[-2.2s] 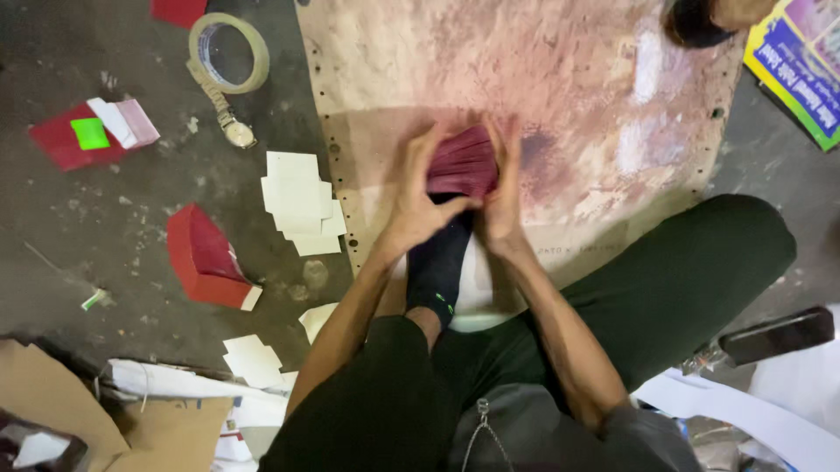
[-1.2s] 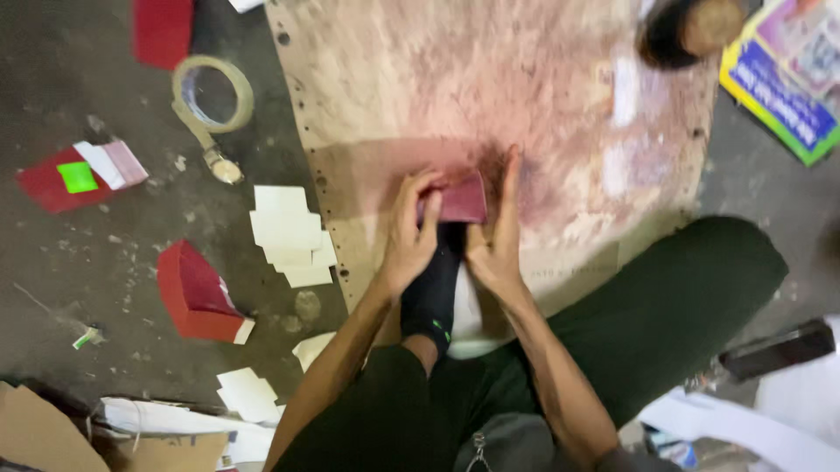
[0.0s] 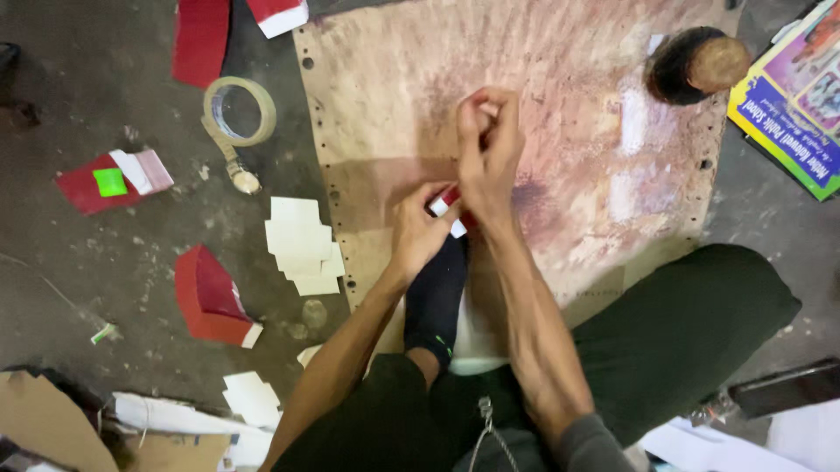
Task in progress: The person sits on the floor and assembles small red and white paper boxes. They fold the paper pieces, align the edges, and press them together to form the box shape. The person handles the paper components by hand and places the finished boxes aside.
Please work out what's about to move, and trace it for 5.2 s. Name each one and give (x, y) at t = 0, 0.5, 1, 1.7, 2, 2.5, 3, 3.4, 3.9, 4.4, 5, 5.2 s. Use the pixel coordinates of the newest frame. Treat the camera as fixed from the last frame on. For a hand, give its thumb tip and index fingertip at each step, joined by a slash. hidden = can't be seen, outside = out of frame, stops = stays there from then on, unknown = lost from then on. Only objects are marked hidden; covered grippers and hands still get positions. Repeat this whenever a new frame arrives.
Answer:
stack of red paper box blanks with white tabs: (453, 210) (487, 204) (475, 203) (484, 196) (479, 192) (283, 247) (268, 227) (258, 223) stops
left hand: (468, 182)/(455, 164) (462, 206)/(467, 188) (462, 219)/(472, 205) (449, 212)/(456, 203) (429, 224)/(439, 210) (272, 253)/(277, 240) (247, 271)/(248, 257) (280, 275)/(229, 272) (431, 241)/(432, 226) (509, 247)/(519, 243) stops
right hand: (479, 106)/(472, 94) (501, 199)/(515, 164) (480, 193)/(500, 154) (489, 193)/(494, 164) (522, 173)/(556, 132) (269, 259)/(263, 207) (262, 249)/(262, 234) (273, 255)/(271, 229) (693, 337)/(731, 340) (572, 449)/(570, 438) (572, 447)/(578, 434) (567, 438)/(572, 418)

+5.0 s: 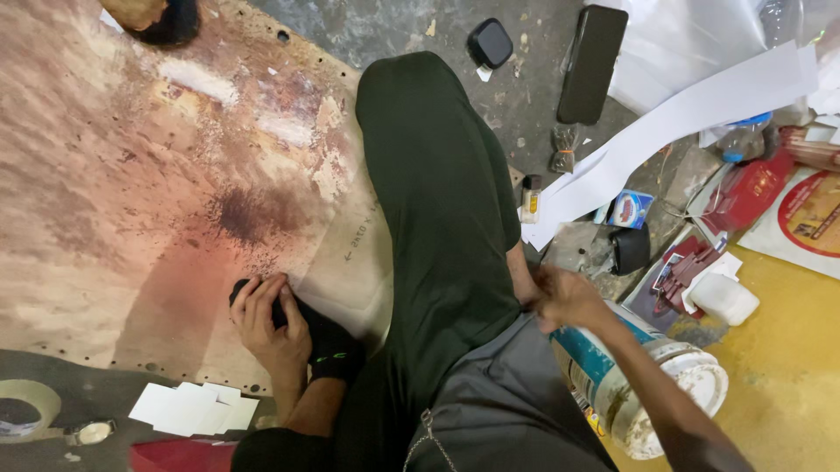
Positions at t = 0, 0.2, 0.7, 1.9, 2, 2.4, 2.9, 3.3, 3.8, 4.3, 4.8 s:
long white paper strip: (663, 121) (663, 121) (643, 117) (628, 129) (408, 98) (259, 204) (220, 239) (180, 237) (130, 251) stops
left hand: (278, 279)/(276, 270) (274, 282)/(273, 273) (268, 283)/(265, 274) (286, 288)/(259, 257) (249, 313)/(190, 247) (173, 307)/(166, 254) (106, 238)/(52, 227) outside (159, 286)/(111, 276) (107, 254)/(47, 243) (104, 280)/(89, 264)
right hand: (537, 305)/(535, 289) (534, 301)/(528, 280) (563, 222)/(572, 209) (519, 204)/(518, 183) (346, 297)/(331, 280) (256, 333)/(252, 331) (249, 281)/(225, 247) (313, 308)/(272, 288) unknown

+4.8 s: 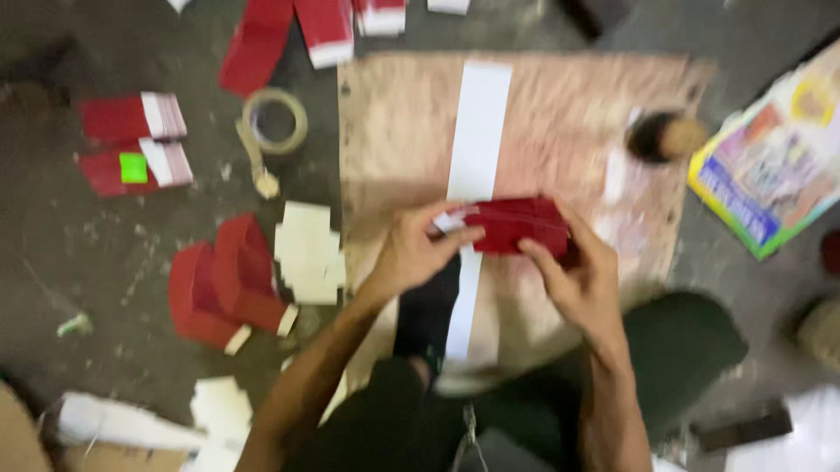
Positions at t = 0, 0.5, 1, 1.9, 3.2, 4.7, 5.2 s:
stack of red paper box blanks with white tabs: (505, 226) (484, 340) (502, 332) (490, 284) (466, 242) stops
left hand: (475, 231)/(469, 204) (475, 301)/(487, 272) (464, 264)/(470, 238) (455, 274)/(460, 258) (454, 265)/(437, 209) (445, 241)/(436, 219) (454, 232)/(443, 218)
right hand: (527, 241)/(545, 196) (497, 282)/(501, 242) (497, 268)/(513, 238) (503, 251)/(505, 227) (503, 234)/(514, 198) (459, 267)/(464, 244) (462, 263)/(462, 243)

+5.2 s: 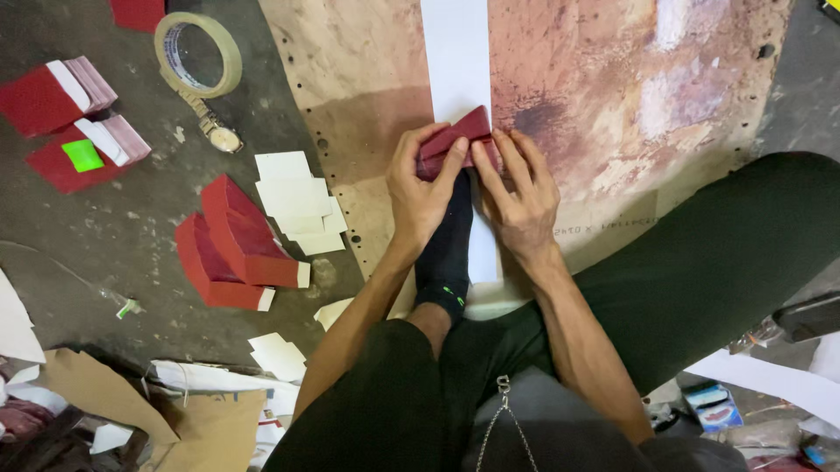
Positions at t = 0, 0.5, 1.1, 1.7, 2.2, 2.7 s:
left hand: (464, 130)/(447, 114) (461, 121)/(448, 113) (437, 129)/(443, 108) (439, 132)/(442, 124) (445, 121)/(447, 129) (431, 138)/(432, 111)
right hand: (485, 169)/(478, 143) (472, 178)/(497, 143) (475, 173)/(512, 89) (484, 179)/(482, 133) (478, 186)/(477, 139) (456, 191)/(507, 110)

